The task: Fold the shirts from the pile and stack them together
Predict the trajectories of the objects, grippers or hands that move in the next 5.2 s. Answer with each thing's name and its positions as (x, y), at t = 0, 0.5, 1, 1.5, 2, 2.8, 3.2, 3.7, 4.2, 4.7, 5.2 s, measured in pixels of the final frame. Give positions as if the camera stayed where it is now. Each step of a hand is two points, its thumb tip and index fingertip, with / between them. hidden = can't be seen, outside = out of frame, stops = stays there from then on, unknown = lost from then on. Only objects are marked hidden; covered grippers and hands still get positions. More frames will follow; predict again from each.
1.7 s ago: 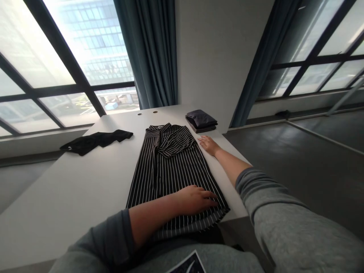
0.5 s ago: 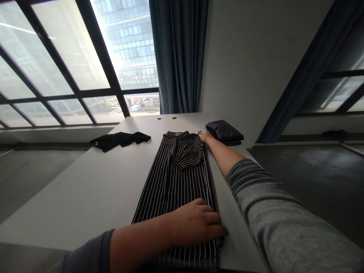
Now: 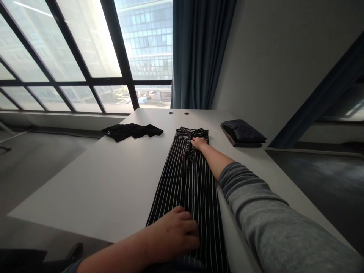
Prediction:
black shirt with white stripes: (189, 186) (190, 183) (187, 184) (188, 184) (188, 182) (187, 187) (187, 183) (186, 187) (188, 195) (190, 172) (190, 170)
left hand: (195, 248)/(191, 244) (191, 231)/(194, 229) (193, 245)/(189, 242) (190, 241)/(191, 239) (184, 190)/(188, 193) (186, 172)/(191, 163) (169, 216)/(181, 205) (132, 239)/(147, 237) (142, 235)/(151, 234) (165, 169)/(165, 168) (165, 167)/(165, 168)
right hand: (189, 140)/(191, 140) (193, 146)/(191, 144) (190, 148)/(190, 147) (189, 146)/(190, 144) (190, 146)/(191, 142) (190, 173)/(187, 168) (195, 227)/(184, 206) (237, 272)/(210, 251) (233, 255)/(221, 250) (220, 178)/(217, 180) (217, 175)/(215, 170)

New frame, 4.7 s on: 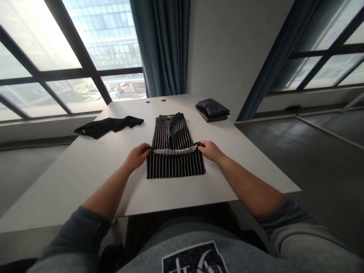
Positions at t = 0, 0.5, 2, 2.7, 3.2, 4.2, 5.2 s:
black shirt with white stripes: (173, 148) (174, 148) (171, 148) (171, 147) (173, 150) (176, 165) (176, 164)
left hand: (151, 150)/(151, 150) (152, 151)/(151, 152) (155, 206)/(163, 180) (154, 202)/(162, 177) (152, 180)/(153, 184) (156, 128)/(154, 127) (160, 125)/(159, 118)
right hand: (198, 147)/(196, 150) (196, 147)/(194, 144) (188, 168)/(182, 161) (189, 169)/(182, 164) (205, 174)/(200, 178) (183, 125)/(185, 125) (177, 119)/(179, 113)

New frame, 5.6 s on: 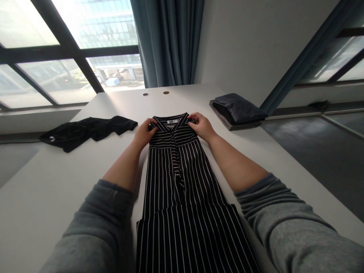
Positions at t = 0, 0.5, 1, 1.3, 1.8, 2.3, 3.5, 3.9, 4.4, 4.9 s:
black shirt with white stripes: (181, 191) (184, 208) (188, 219) (187, 218) (186, 208) (186, 204) (190, 226) (199, 272) (193, 255) (190, 233)
left hand: (156, 129)/(157, 123) (151, 142)/(151, 133) (146, 175)/(158, 173) (149, 179)/(159, 179) (174, 174)/(177, 160) (152, 163)/(149, 157) (146, 187)/(146, 172) (135, 272)/(138, 269) outside (198, 272)/(200, 236)
right hand: (187, 123)/(188, 118) (197, 137)/(194, 129) (212, 168)/(200, 169) (209, 168)/(197, 170) (188, 174)/(183, 158) (197, 167)/(200, 150) (215, 182)/(221, 161) (247, 243)/(242, 243) (255, 256)/(234, 258) (205, 251)/(201, 216)

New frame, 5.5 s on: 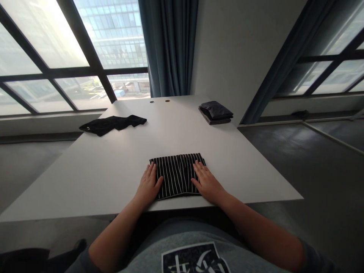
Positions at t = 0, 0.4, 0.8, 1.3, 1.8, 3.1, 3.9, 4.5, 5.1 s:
black shirt with white stripes: (177, 176) (179, 176) (178, 176) (180, 176) (184, 157) hidden (216, 108) stops
plain black short-sleeved shirt: (111, 124) (111, 124) (111, 124) (111, 124) (111, 124) (111, 124) (111, 124) (114, 124) (134, 131)
left hand: (161, 177)/(156, 164) (159, 176)/(154, 162) (154, 172)/(150, 158) (156, 175)/(157, 167) (155, 175)/(154, 164) (155, 179)/(158, 171) (145, 135)/(142, 131) (144, 125)/(140, 123) (163, 146)/(163, 141)
right hand: (191, 179)/(192, 165) (199, 172)/(204, 162) (199, 169)/(198, 160) (199, 169)/(191, 155) (199, 140)/(185, 134) unknown

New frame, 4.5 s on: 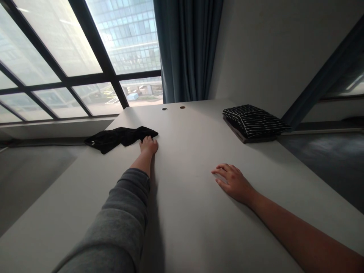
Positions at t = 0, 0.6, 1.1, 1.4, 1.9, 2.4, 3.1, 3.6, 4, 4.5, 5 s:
plain black short-sleeved shirt: (121, 138) (141, 153) (154, 172) (156, 183) (166, 183) (163, 186) (168, 205) (170, 210) (177, 215) (182, 217) (183, 218)
left hand: (155, 139)/(150, 136) (179, 175)/(179, 167) (172, 187)/(170, 184) (171, 182)/(164, 178) (148, 179)/(143, 169) (127, 174)/(126, 173) (121, 171)/(116, 167) (113, 170)/(112, 169) (128, 170)/(126, 169) (154, 163)/(156, 158) (170, 166)/(170, 164)
right hand: (218, 178)/(212, 173) (214, 179)/(207, 172) (194, 203)/(194, 200) (192, 221)/(198, 228) (210, 213)/(199, 199) (195, 219)/(193, 216) (170, 175)/(168, 172) (172, 171)/(173, 167) (215, 169)/(218, 172) (195, 161)/(189, 160) (180, 161)/(177, 163)

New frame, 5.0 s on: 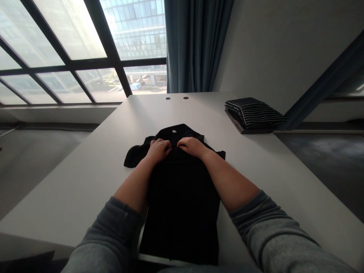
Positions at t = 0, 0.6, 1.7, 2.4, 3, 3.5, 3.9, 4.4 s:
left hand: (170, 150)/(170, 148) (173, 145)/(171, 143) (175, 147)/(175, 146) stops

